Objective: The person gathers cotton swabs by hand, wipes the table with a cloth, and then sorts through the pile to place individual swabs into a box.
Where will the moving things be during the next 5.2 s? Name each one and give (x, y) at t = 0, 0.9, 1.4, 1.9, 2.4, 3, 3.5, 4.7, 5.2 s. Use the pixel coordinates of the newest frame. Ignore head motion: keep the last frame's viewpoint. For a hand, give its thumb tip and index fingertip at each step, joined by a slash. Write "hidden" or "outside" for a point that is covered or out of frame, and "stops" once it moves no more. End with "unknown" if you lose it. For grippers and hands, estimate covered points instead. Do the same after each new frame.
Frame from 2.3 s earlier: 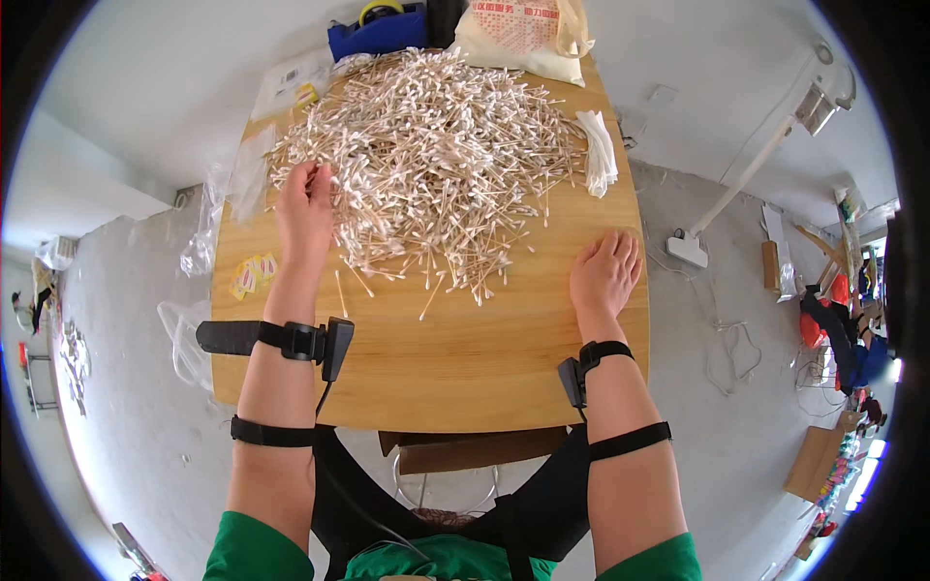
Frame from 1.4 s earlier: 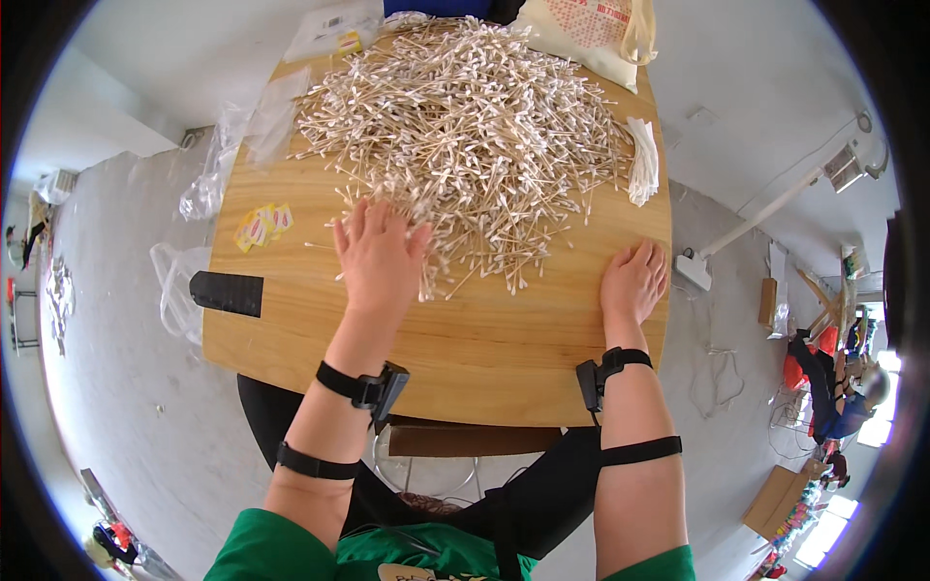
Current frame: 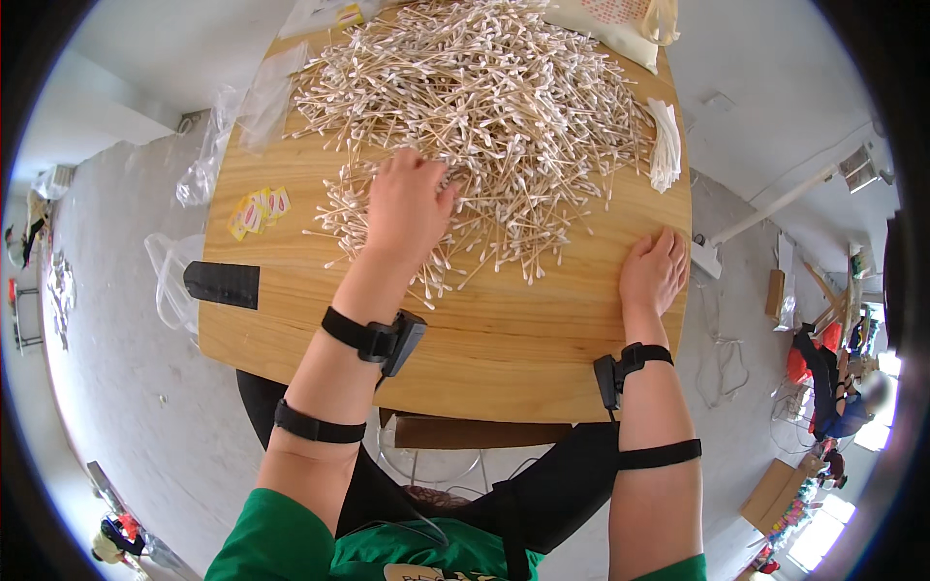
single cotton swab: hidden hidden hidden hidden (471, 158) (420, 166) (408, 207) (343, 307) (398, 311)
left hand: (446, 188)/(438, 178) (460, 232)/(457, 190) (480, 297)/(480, 247) (450, 171)/(451, 168) (458, 167)/(460, 159) (427, 182)/(419, 172) (405, 189)/(401, 187) (354, 313)/(348, 306) (384, 319)/(380, 314)

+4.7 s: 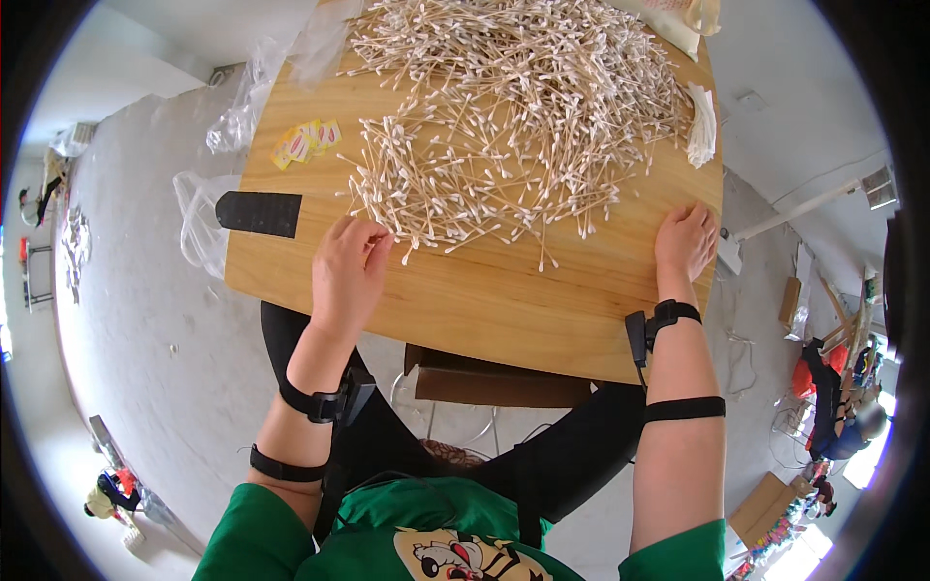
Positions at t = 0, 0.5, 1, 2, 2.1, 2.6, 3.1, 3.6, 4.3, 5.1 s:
single cotton swab: (384, 238) (440, 246) (503, 380) hidden hidden hidden hidden hidden hidden hidden
left hand: (394, 246)/(388, 238) (425, 253)/(422, 248) (481, 377)/(483, 373) (477, 280)/(467, 228) (460, 278)/(447, 228) (476, 298)/(478, 253) (542, 300)/(556, 250) (495, 226)/(490, 180) (484, 157)/(482, 124) (504, 76)/(518, 52)

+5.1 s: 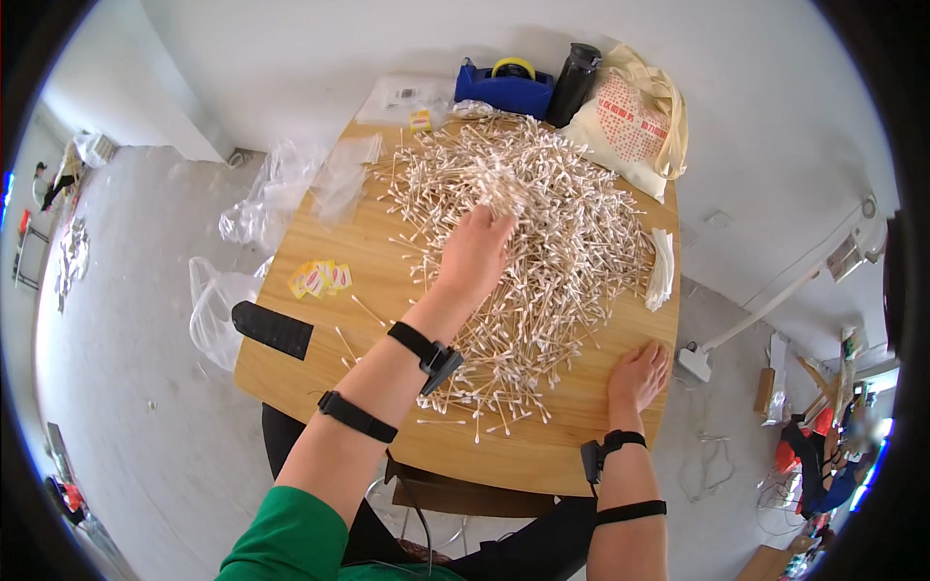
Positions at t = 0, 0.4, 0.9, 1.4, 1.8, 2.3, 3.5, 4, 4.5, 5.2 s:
pile of cotton swabs: (516, 244) (514, 247) (506, 245) (513, 256) (507, 253) (500, 256) (501, 257) (504, 257) (503, 262) (501, 264)
left hand: (493, 243)/(506, 221) (470, 338)/(485, 327) (522, 300)/(516, 248) (433, 278)/(440, 245) (402, 261)/(400, 219) (415, 346)/(390, 305) (504, 382)/(503, 339) (522, 412)/(532, 370) (540, 416)/(551, 376) (455, 330)/(453, 326)

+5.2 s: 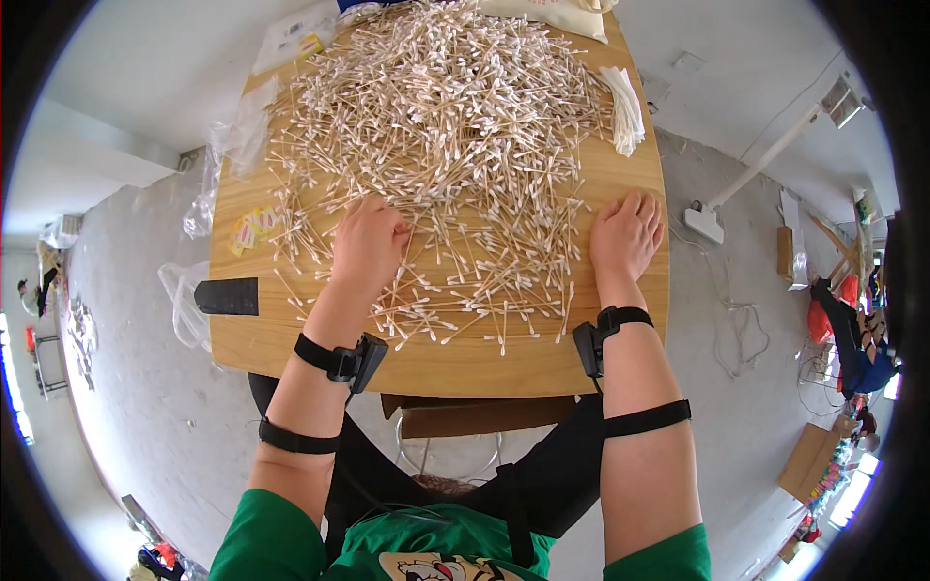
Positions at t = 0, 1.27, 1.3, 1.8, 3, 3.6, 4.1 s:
single cotton swab: (408, 238) (376, 184) (375, 184) (369, 181) hidden hidden hidden
left hand: (399, 232)/(396, 228) (385, 185)/(379, 166) (384, 185)/(379, 167) (372, 185)/(371, 175) (382, 342)/(386, 332) (373, 296)/(373, 293) (331, 289)/(333, 276)

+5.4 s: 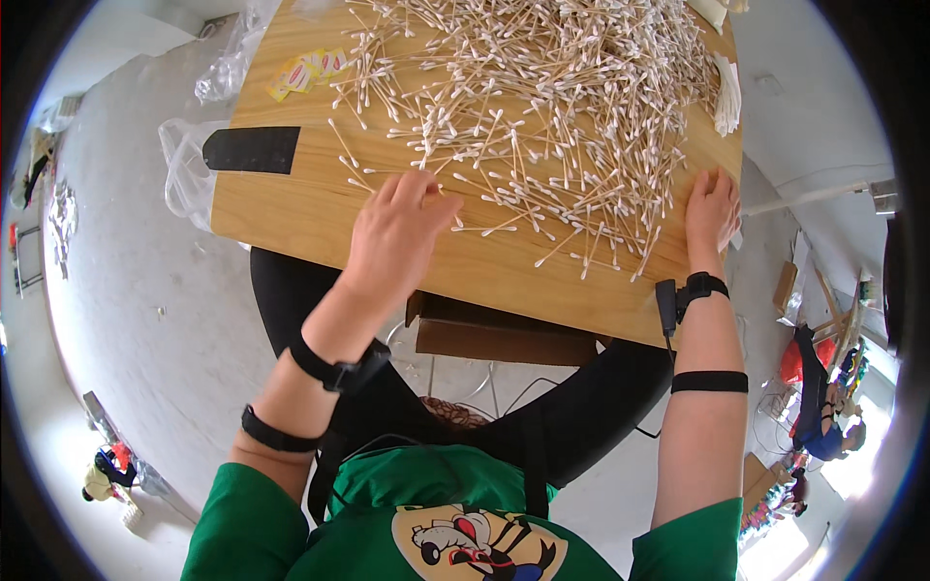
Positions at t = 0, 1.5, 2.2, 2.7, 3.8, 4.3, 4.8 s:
pile of cotton swabs: (552, 90) (564, 68) (570, 40) stops
single cotton swab: hidden hidden hidden hidden (539, 110) (533, 70) (535, 263)
left hand: (439, 223)/(447, 212) (531, 179)/(529, 127) (525, 139)/(523, 88) (517, 143)/(509, 100) (538, 109)/(529, 105) (536, 74)/(529, 73) (518, 273)/(535, 265)

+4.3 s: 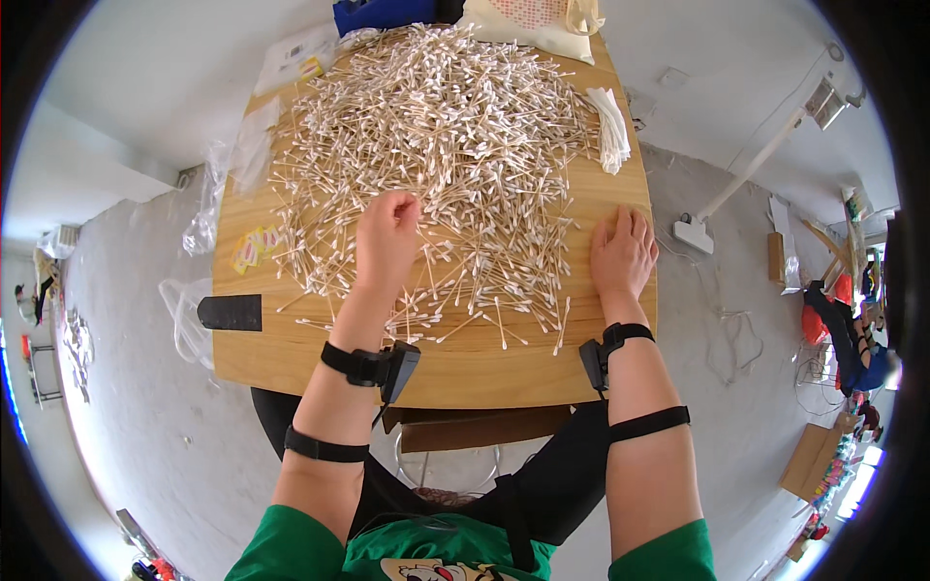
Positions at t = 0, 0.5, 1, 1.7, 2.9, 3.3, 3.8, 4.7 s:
single cotton swab: (414, 202) (453, 364) hidden hidden hidden hidden hidden hidden
left hand: (416, 205)/(412, 205) (439, 376)/(454, 366) (464, 415)/(465, 404) (541, 336)/(556, 303) (473, 297)/(452, 253) (445, 287)/(423, 245) (450, 199)/(444, 171) (455, 154)/(465, 107)

